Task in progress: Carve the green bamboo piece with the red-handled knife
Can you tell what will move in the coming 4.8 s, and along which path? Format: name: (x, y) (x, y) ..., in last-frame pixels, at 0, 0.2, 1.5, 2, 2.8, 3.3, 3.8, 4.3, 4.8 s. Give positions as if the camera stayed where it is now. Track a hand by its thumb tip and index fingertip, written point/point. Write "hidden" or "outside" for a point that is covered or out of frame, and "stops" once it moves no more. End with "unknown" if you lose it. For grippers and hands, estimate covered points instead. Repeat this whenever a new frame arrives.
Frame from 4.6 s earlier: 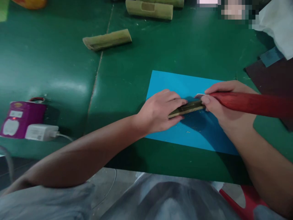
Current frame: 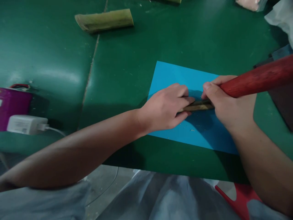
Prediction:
red-handled carving knife: (256, 79) (254, 81) (254, 75) (254, 73) (263, 77) (261, 80) (256, 77) (270, 78) (260, 80)

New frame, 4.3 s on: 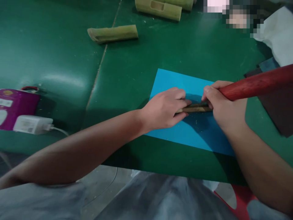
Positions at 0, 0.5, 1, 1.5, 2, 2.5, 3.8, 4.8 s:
red-handled carving knife: (254, 85) (247, 86) (247, 86) (246, 87) (247, 97) (249, 91) (246, 85) (277, 95)
right hand: (202, 86)/(204, 99) (197, 89)/(203, 100) (197, 89)/(203, 101) (196, 89)/(202, 101) (196, 95)/(205, 107) (198, 92)/(203, 103) (198, 93)/(204, 103) (222, 80)/(214, 93)

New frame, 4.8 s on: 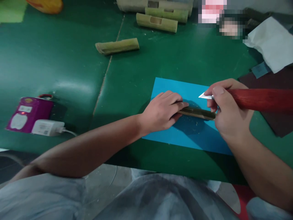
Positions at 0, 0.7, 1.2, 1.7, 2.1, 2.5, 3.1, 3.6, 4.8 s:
green bamboo piece: (195, 112) (189, 113) (182, 120) (181, 128) (186, 116) (191, 98) (194, 83) (193, 107) (194, 107)
red-handled carving knife: (256, 99) (253, 104) (254, 111) (225, 102) (228, 95) (234, 101) (288, 93) (247, 95) (237, 94)
left hand: (179, 111)/(187, 105) (170, 108)/(183, 99) (167, 101)/(179, 102) (177, 107)/(190, 112) (183, 97)/(191, 99) (177, 89)/(191, 69) (177, 100)/(186, 86) (177, 111)/(184, 104) (182, 112)/(183, 107)
right hand: (211, 86)/(205, 97) (206, 90)/(204, 96) (214, 95)/(208, 95) (192, 91)/(196, 85) (190, 91)/(197, 80) (191, 92)/(203, 79) (268, 59)/(247, 62) (198, 89)/(204, 95) (192, 90)/(197, 99)

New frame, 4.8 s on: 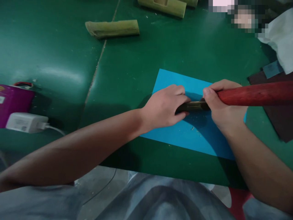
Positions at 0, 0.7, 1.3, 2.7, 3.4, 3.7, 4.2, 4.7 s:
red-handled carving knife: (254, 95) (252, 92) (252, 92) (252, 90) (251, 91) (251, 90) (252, 89) (255, 90)

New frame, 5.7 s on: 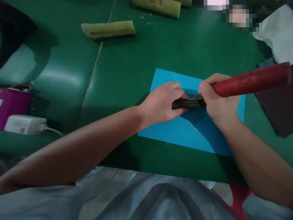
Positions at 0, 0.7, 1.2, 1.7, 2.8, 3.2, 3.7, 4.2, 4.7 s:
red-handled carving knife: (247, 83) (252, 82) (247, 84) (252, 81) (252, 85) (252, 82) (252, 85) (253, 91) (253, 89)
right hand: (195, 81)/(201, 92) (200, 82)/(204, 94) (195, 83)/(201, 94) (197, 83)/(203, 95) (199, 78)/(203, 94) (197, 85)/(204, 98) (196, 78)/(201, 92) (199, 85)/(203, 98) (197, 86)/(204, 100)

